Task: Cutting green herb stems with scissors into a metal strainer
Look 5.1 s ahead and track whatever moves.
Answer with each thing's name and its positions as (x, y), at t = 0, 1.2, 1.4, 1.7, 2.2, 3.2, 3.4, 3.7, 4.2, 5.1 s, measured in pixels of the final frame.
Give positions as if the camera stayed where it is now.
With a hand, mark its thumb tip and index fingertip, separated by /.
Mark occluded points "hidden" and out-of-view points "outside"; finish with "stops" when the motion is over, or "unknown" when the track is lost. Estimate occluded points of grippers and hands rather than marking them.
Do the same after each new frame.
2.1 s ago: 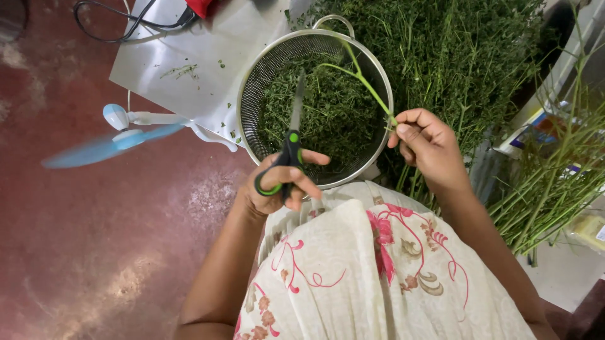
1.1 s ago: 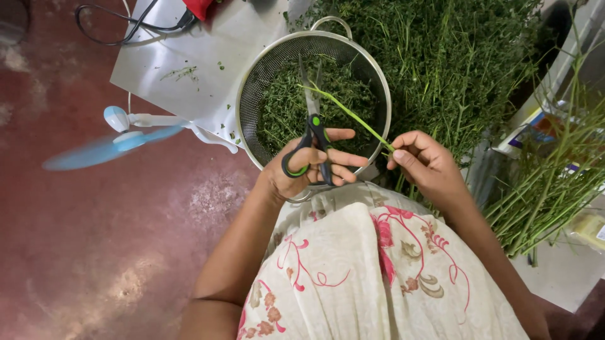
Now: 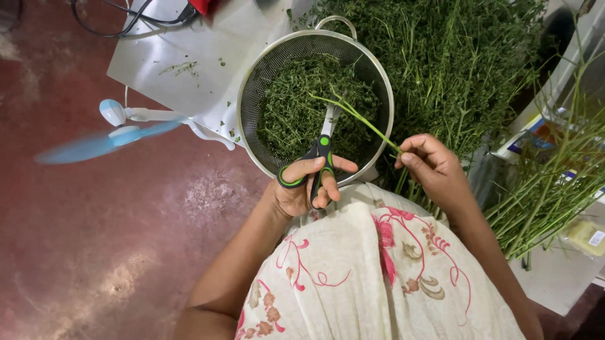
black and green scissors: (324, 142) (317, 156) (324, 152) (330, 133) (316, 144) (324, 136) (324, 132) (331, 141) (327, 141) (328, 136)
bare forked herb stem: (361, 118) (376, 98) (368, 104) (360, 112) (379, 94) (366, 108) (365, 111) (366, 112) (349, 136) (352, 149)
left hand: (320, 163)/(352, 167) (316, 191)/(348, 177) (320, 193)/(357, 179) (333, 171)/(364, 160) (319, 182)/(352, 161) (326, 164)/(355, 159) (330, 165)/(358, 154) (343, 175)/(367, 160) (343, 173)/(350, 150) (337, 176)/(339, 141)
right hand: (404, 155)/(401, 149) (412, 142)/(408, 135) (407, 145)/(404, 139) (404, 149)/(400, 143) (415, 140)/(411, 133) (411, 149)/(407, 142) (410, 153)/(407, 146) (409, 155)/(406, 147) (388, 164)/(382, 159) (339, 130)/(338, 114)

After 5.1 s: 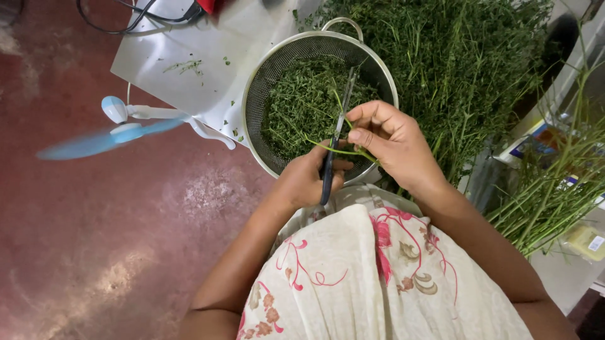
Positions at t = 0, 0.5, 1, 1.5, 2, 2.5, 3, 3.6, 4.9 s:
black and green scissors: (336, 138) (336, 138) (335, 139) (335, 144) (337, 153) (338, 151) (332, 146) (330, 137) (313, 136)
bare forked herb stem: (360, 152) (359, 151) (360, 147) (362, 144) (369, 142) (374, 142) (378, 143) stops
left hand: (343, 178)/(346, 143) (343, 176)/(343, 141) (348, 176)/(341, 135) (344, 176)/(336, 143) (343, 180)/(339, 148) (342, 176)/(338, 147) (336, 171)/(332, 140) (322, 160)/(325, 118) (326, 164)/(314, 142)
right hand: (348, 133)/(348, 116) (346, 130)/(348, 116) (354, 121)/(358, 108) (361, 118)/(363, 105) (371, 115)/(373, 101) (378, 115)/(379, 100) (381, 112)/(378, 101) (374, 119)/(376, 110) (376, 118)/(370, 110)

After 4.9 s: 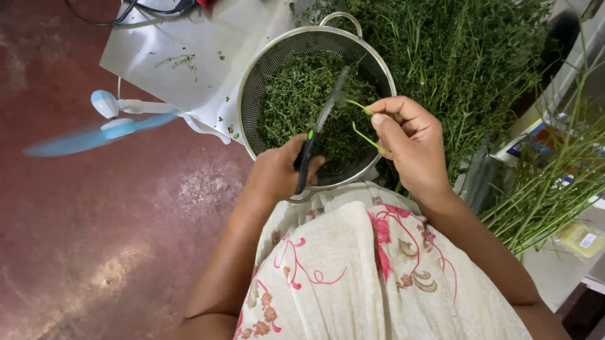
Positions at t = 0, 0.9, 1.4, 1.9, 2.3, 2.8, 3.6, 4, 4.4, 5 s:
black and green scissors: (311, 135) (332, 136) (297, 145) (342, 125) (354, 144) (344, 140) (356, 141) (352, 139) (343, 143) (346, 140)
bare forked herb stem: (380, 147) (380, 150) outside hidden hidden hidden hidden hidden hidden hidden
leafy herb sprig: hidden hidden hidden hidden hidden hidden hidden hidden (477, 126) (568, 104)
left hand: (324, 164)/(312, 141) (342, 176)/(356, 160) (317, 175)/(323, 155) (350, 162)/(356, 142) (346, 168)/(375, 148) (350, 177)/(368, 148) (367, 182)/(379, 150) (348, 165)/(374, 150) (340, 174)/(367, 155) (348, 177)/(373, 150)
right hand: (376, 119)/(370, 110) (378, 115)/(373, 105) outside unknown

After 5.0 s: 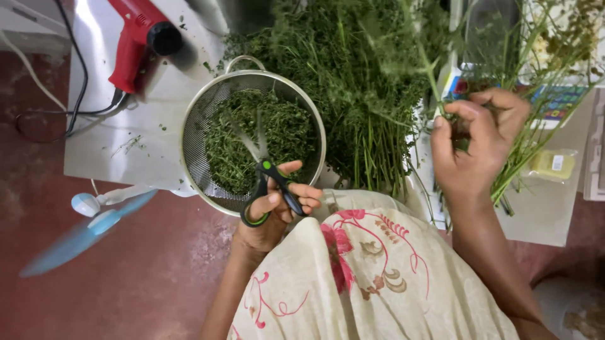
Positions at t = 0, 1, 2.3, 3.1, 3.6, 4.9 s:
black and green scissors: (266, 165) (265, 195) (257, 195) (273, 201) (275, 191) (280, 181)
leafy herb sprig: (425, 66) (319, 89) (264, 125) (260, 125) (261, 125) (251, 127)
left hand: (275, 197)/(298, 163) (280, 235)/(271, 185) (260, 229)/(282, 197) (272, 236)/(294, 209) (270, 223)/(295, 200) (275, 212)/(299, 194)
right hand: (441, 114)/(448, 106) (334, 116)/(330, 108) (304, 127)/(302, 126) (292, 139)/(291, 141) (293, 138)/(294, 144) (289, 145)/(297, 155)

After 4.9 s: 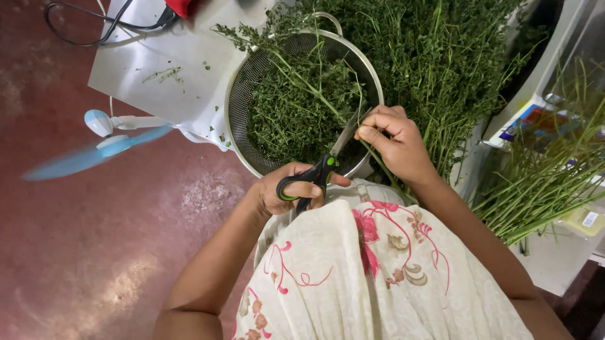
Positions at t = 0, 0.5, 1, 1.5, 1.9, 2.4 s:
black and green scissors: (330, 161) (308, 157) (300, 174) (311, 156) (305, 153) (311, 169)
left hand: (319, 193)/(343, 180) (308, 192)/(326, 170) (287, 204)/(317, 184) (297, 188)/(320, 182) (299, 184)/(319, 181) (303, 207)/(325, 185)

